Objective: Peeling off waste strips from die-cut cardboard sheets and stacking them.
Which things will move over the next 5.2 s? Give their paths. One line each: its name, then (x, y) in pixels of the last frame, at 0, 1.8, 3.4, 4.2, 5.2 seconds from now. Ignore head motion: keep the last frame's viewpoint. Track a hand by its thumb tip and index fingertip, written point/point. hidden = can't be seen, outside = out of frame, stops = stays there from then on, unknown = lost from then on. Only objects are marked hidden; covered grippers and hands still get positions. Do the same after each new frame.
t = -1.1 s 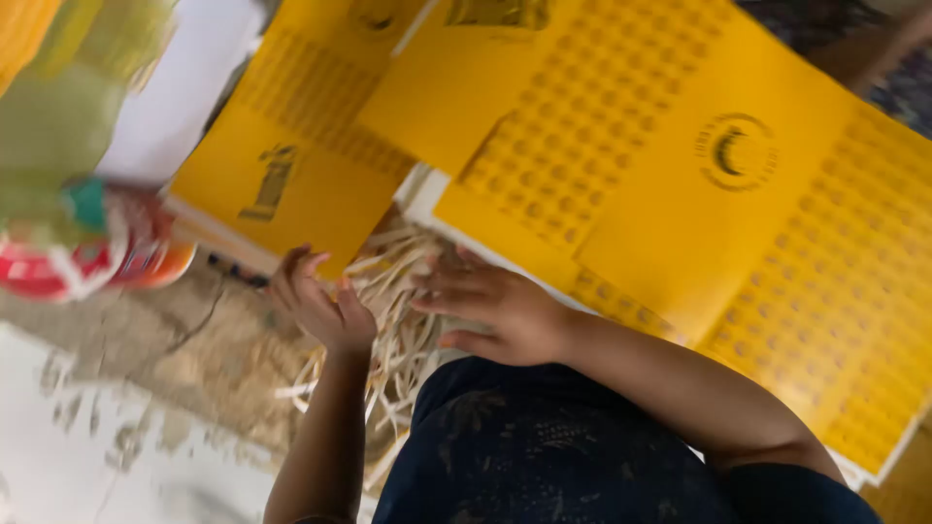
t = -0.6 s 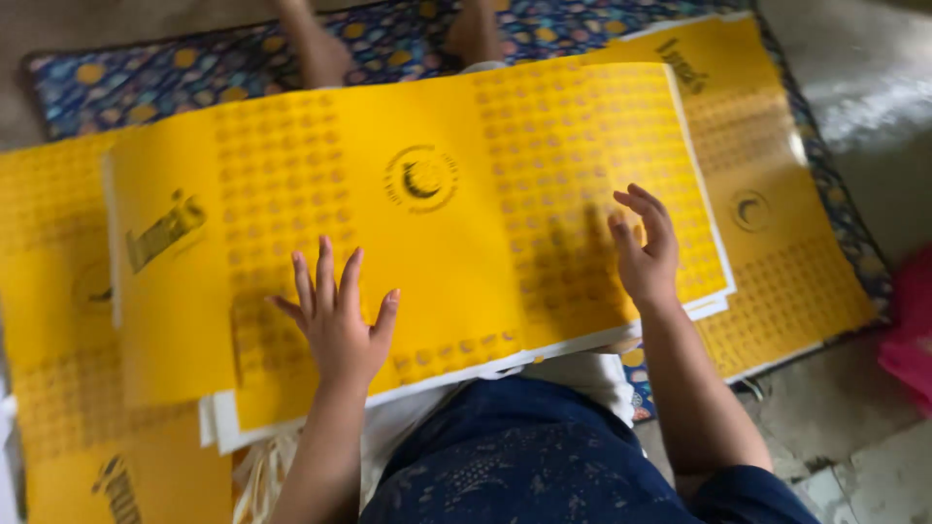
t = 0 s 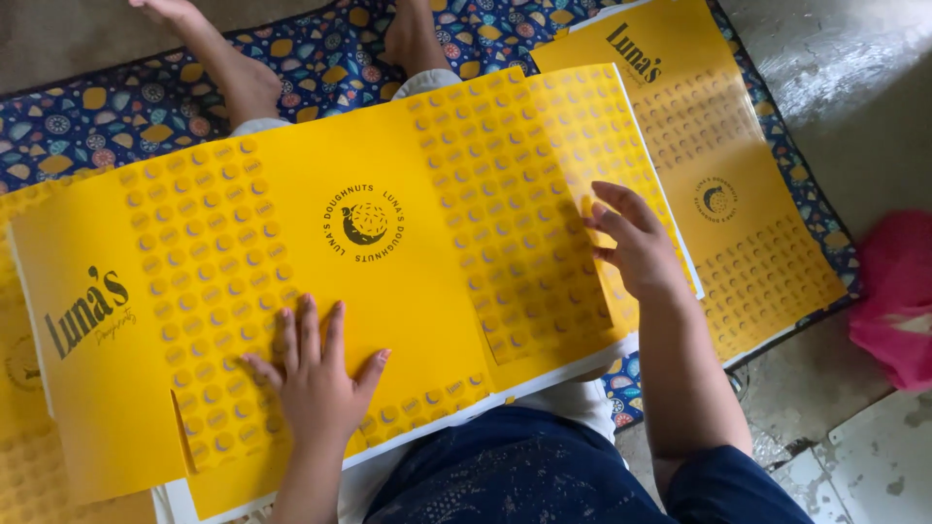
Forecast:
yellow die-cut Luna's cardboard sheet: (313, 269) (381, 234) outside (73, 423) (39, 427)
yellow die-cut Luna's cardboard sheet: hidden hidden (287, 325) (287, 325) (378, 306)
stack of white-edged yellow sheets: (430, 408) (430, 408) (430, 408) (430, 408) (396, 313)
right hand: (593, 209)/(590, 190) (654, 208)/(674, 154) outside outside (575, 196)/(585, 163)

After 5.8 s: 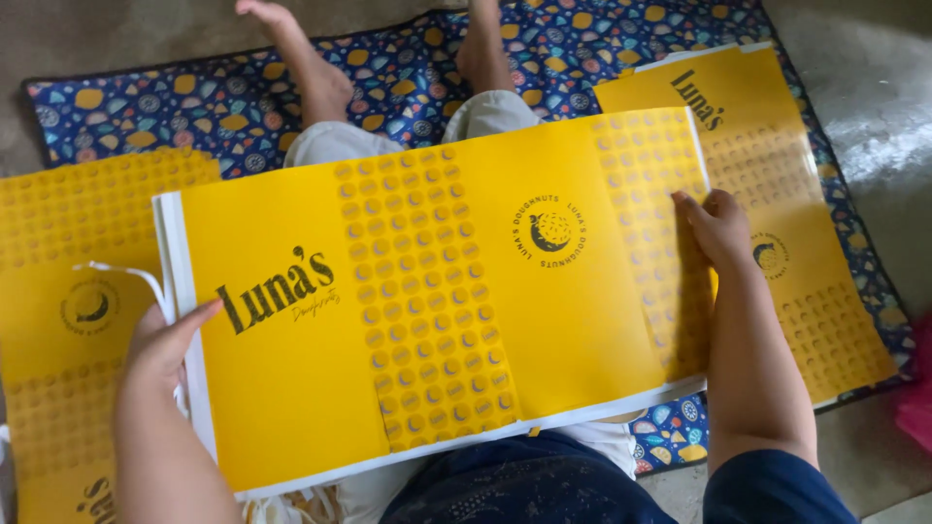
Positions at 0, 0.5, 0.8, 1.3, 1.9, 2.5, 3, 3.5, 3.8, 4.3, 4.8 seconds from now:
yellow die-cut Luna's cardboard sheet: (451, 288) (455, 281) (462, 287) (448, 303) (415, 278) (417, 272) (416, 272) (410, 276) (422, 271) (425, 284) (411, 284)
long white cardboard waste strip: hidden hidden hidden hidden (195, 337) (180, 330) (169, 322) (158, 331) (186, 372) (201, 425) (201, 460)
left hand: (219, 298)/(200, 294) (269, 241)/(214, 218) (248, 206)/(198, 183) (206, 210)/(173, 180) (153, 213)/(134, 197) (135, 210)/(111, 189) (129, 206)/(116, 190) (139, 222)/(135, 220) (155, 246)/(158, 267) (163, 327)/(165, 315) (176, 354)/(153, 343)
right hand: (679, 193)/(706, 216) (657, 197)/(680, 178) (544, 230)/(558, 178) (383, 270)/(370, 213) (225, 224)/(203, 174) (172, 218)/(150, 172) (166, 211)/(156, 187) (155, 210)/(169, 197) (178, 238)/(151, 187) (187, 344)/(175, 276) (200, 352)/(192, 302)

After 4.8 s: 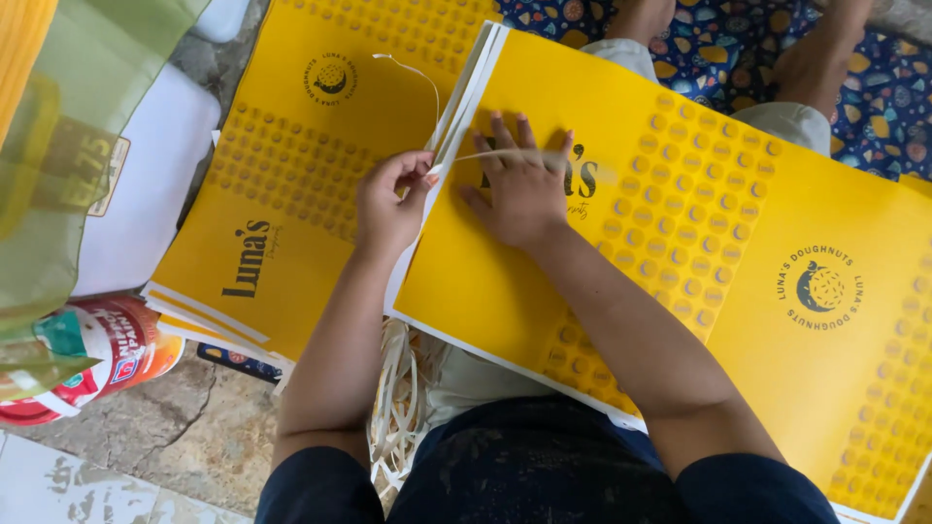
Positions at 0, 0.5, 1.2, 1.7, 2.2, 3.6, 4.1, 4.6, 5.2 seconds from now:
yellow die-cut Luna's cardboard sheet: (706, 262) (694, 251) (686, 259) (724, 285) (737, 281) (733, 289) (746, 296) (738, 303) (711, 293)
long white cardboard waste strip: (400, 277) (395, 309) (412, 436) (507, 385) (612, 408) (643, 401) (644, 468) (650, 431) (646, 463)
left hand: (434, 177)/(429, 156) (402, 283)/(397, 266) (382, 400)/(383, 370) (433, 324)/(427, 276) (597, 278)/(627, 267) (599, 364)/(624, 327) (614, 406)/(651, 333) (604, 396)/(633, 338) (605, 345)/(580, 270)
right hand: (462, 190)/(477, 141) (444, 259)/(456, 185) (539, 298)/(536, 247) (615, 323)/(590, 303) (656, 457)/(676, 409) (761, 425)/(761, 403) (790, 490)/(839, 475) (882, 493)/(890, 474) (799, 493)/(810, 453)

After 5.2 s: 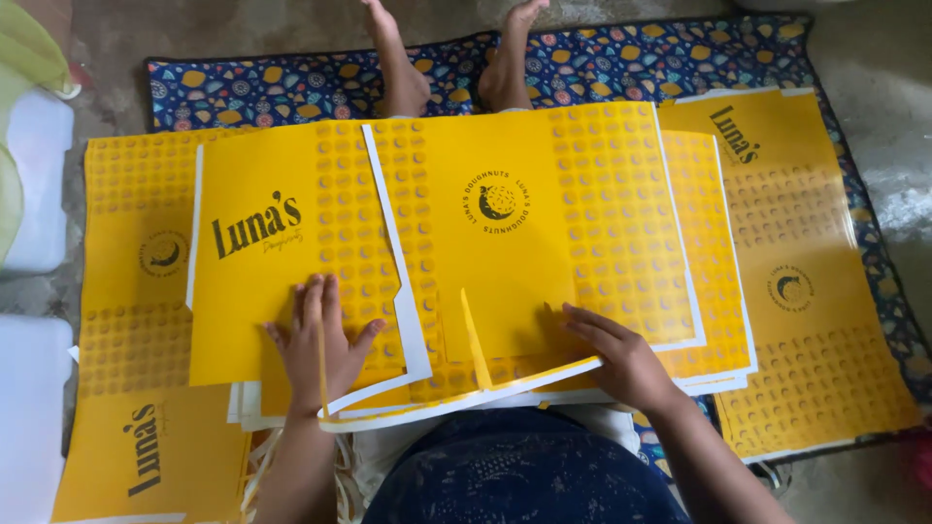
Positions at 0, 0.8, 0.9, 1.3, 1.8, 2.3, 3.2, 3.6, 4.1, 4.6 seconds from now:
yellow die-cut Luna's cardboard sheet: (430, 245) (427, 236) (425, 235) (427, 228) (427, 219) (429, 217) (417, 221) (416, 223) (416, 227) (414, 219)
long white cardboard waste strip: (466, 400) (477, 387) (483, 391) (476, 328) (484, 368) (485, 364) (472, 368) (481, 365) (482, 378) (486, 370)
left hand: (381, 322)/(334, 276) (375, 317)/(323, 271) (373, 315)/(324, 271) (518, 327)/(520, 278) (546, 330)/(541, 297) (544, 329)/(529, 305) (528, 323)/(515, 303) (526, 326)/(513, 304) (522, 334)/(509, 311) (522, 330)/(509, 315)
right hand: (588, 359)/(564, 322) (682, 320)/(675, 309) (665, 325)/(677, 305) (656, 340)/(657, 328) (650, 331)/(654, 324) (547, 331)/(555, 301) (664, 264)/(679, 249) (659, 251)/(661, 250) (658, 189)/(656, 205) (657, 144)/(658, 165)

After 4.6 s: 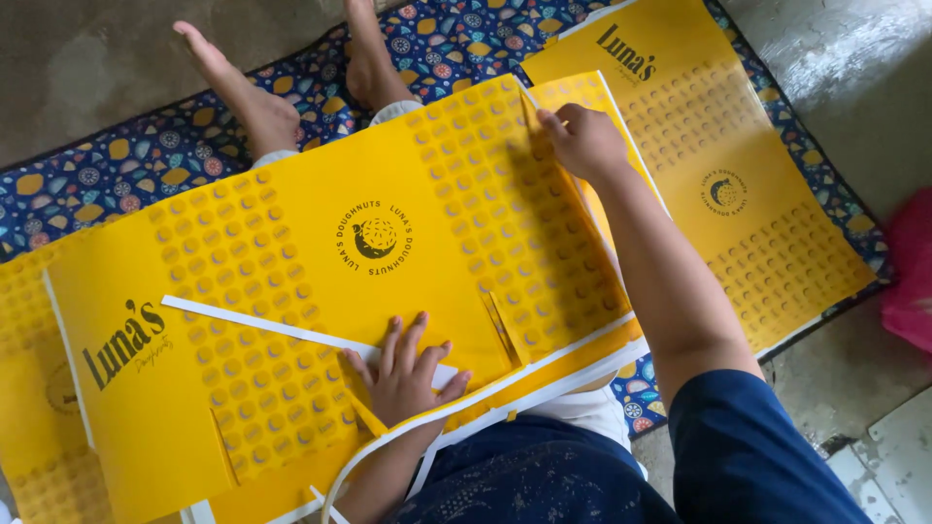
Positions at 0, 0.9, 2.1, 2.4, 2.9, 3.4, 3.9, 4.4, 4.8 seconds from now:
yellow die-cut Luna's cardboard sheet: (306, 291) (332, 293) (246, 415) stops
long white cardboard waste strip: (451, 408) (440, 449) (357, 290) (351, 308) (398, 295) (380, 340) (378, 395) (326, 397) (288, 409)
left hand: (466, 365)/(449, 352) (451, 408)/(451, 363) (305, 375)/(268, 369) (366, 348)/(309, 341) (423, 368)/(396, 304) (385, 371)/(373, 341) (372, 420)/(354, 402) (264, 428)/(293, 388) outside
right hand: (544, 113)/(555, 132) (479, 241)/(488, 163) (401, 370)/(394, 315) (387, 408)/(393, 376) (426, 310)/(428, 305) (413, 306)/(435, 251) (379, 393)/(385, 396) (350, 408)/(351, 390) (386, 421)/(378, 417)

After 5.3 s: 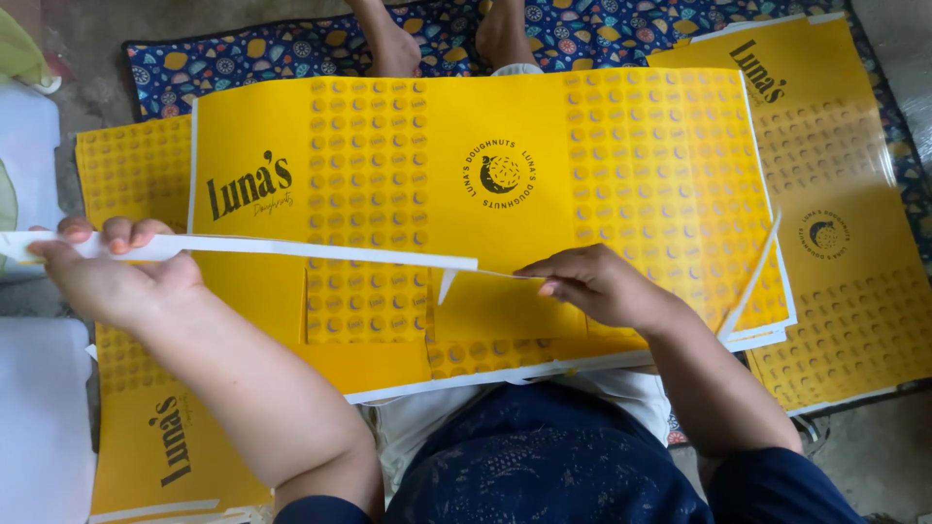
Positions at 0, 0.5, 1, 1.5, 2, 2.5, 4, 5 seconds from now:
long white cardboard waste strip: (408, 259) (419, 250) (427, 243) (577, 268) (568, 234) (504, 217) (382, 232) (419, 260)
left hand: (36, 244)/(50, 241) (19, 272)/(59, 269) (25, 275)/(47, 285) (554, 247)/(578, 216) (552, 262)/(549, 249) (496, 214)/(510, 198) (264, 170)/(298, 180) (379, 190)/(398, 193)
right hand: (543, 288)/(522, 275) (607, 256)/(589, 251) (728, 268)/(723, 259) (579, 279)/(571, 287) (593, 271)/(590, 200) (519, 233)/(537, 195) (561, 272)/(544, 259) (557, 322)/(554, 280)

